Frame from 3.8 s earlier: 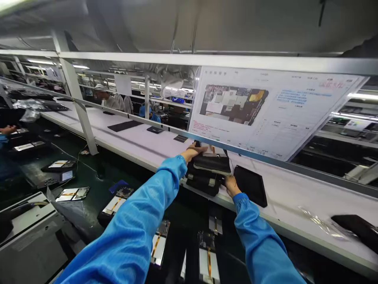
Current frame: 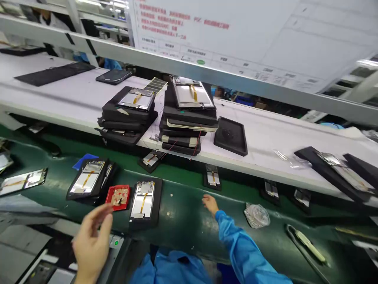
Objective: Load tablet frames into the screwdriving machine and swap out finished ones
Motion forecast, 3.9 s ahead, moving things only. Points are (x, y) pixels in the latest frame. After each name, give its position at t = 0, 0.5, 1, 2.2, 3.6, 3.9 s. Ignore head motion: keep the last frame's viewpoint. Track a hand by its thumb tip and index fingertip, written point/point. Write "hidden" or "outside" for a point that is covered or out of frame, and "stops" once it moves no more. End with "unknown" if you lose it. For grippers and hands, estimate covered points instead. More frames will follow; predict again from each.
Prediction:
open tablet frame on black foam tray: (145, 201) (145, 201) (145, 201) (145, 201) (151, 203) (137, 209)
open tablet frame on black foam tray: (213, 177) (209, 176) (206, 176) (198, 210) (197, 207) (197, 207)
left hand: (112, 215)/(107, 206) (171, 261)/(171, 253) (168, 213)/(167, 210) (155, 189)/(157, 190) (144, 211)/(143, 208) (119, 232)/(119, 213)

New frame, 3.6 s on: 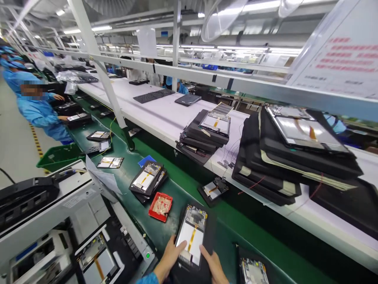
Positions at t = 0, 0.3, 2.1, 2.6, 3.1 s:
open tablet frame on black foam tray: (193, 236) (185, 239) (201, 115) (219, 114) (215, 111)
left hand: (187, 244)/(183, 237) (169, 261)/(166, 232) (183, 120)/(189, 125) (198, 122)/(204, 129) (160, 185)/(157, 180)
right hand: (203, 244)/(200, 239) (198, 263)/(202, 238) (262, 205)/(254, 189) unknown

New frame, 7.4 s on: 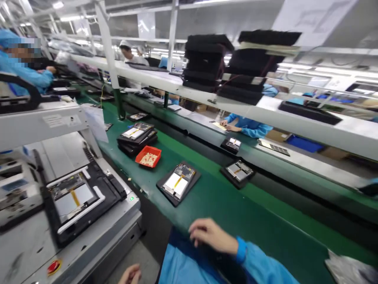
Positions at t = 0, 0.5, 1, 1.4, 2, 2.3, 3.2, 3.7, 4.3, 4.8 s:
tablet frame with silver battery and orange ribbon: (239, 170) (229, 178) (219, 185) (213, 190) (210, 196) stops
black foam tray: (239, 174) (228, 182) (219, 189) (213, 194) (210, 201) (208, 198) stops
small black component with thin wire: hidden hidden hidden hidden hidden hidden (211, 201) (215, 208) (214, 210) (212, 210)

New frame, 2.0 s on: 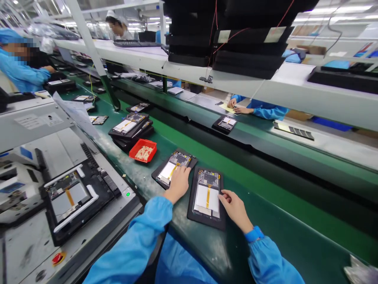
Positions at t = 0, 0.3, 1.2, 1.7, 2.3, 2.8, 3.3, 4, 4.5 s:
small black component with thin wire: hidden hidden (206, 201) (210, 209) (209, 211) (207, 211) (207, 210) (208, 212) hidden
left hand: (186, 176)/(190, 172) (193, 155)/(196, 156) (194, 201)/(197, 200) (206, 215)/(207, 207) (205, 214)/(208, 214) (189, 213)/(195, 213) (187, 214)/(196, 212) (197, 224)/(202, 214) (198, 224)/(203, 213)
right hand: (221, 195)/(221, 192) (227, 191)/(225, 189) (210, 202)/(209, 203) (215, 211)/(212, 210) (214, 217)/(211, 216) (212, 219)/(207, 217) (212, 219)/(206, 217) (215, 225)/(207, 216) (210, 214)/(206, 209)

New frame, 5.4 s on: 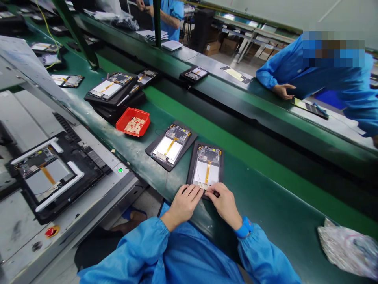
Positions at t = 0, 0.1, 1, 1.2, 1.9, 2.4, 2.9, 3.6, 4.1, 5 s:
tablet frame with silver battery and orange ribbon: (207, 166) (207, 166) (207, 166) (207, 166) (207, 166) (207, 166) (208, 168) (208, 170) (207, 172) outside
right hand: (207, 190)/(208, 195) (207, 191)/(209, 195) (207, 192)/(208, 193) (208, 192)/(210, 196) (207, 188)/(212, 189) (206, 163)/(204, 165) (134, 115)/(130, 114) (220, 178)/(224, 173) (223, 182)/(220, 178) (41, 171)/(40, 162)

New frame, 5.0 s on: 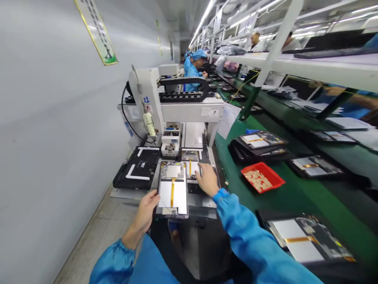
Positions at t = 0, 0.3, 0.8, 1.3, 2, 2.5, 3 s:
tablet frame with silver battery and orange ribbon: (172, 189) (157, 180) (177, 163) (192, 163) stops
tablet frame with silver battery and orange ribbon: (191, 165) (191, 161) (202, 150) (242, 165) (242, 195) (176, 226) (171, 241)
left hand: (163, 195)/(164, 190) (148, 185)/(151, 183) (173, 163)/(173, 166) (187, 163)/(185, 168) (184, 179)/(187, 172) (171, 222)/(173, 221) (165, 232)/(170, 227)
right hand: (199, 172)/(199, 166) (181, 159)/(184, 153) (206, 148)/(207, 151) (257, 155)/(252, 155) (255, 182)/(252, 182) (224, 214)/(219, 206) (222, 210)/(218, 203)

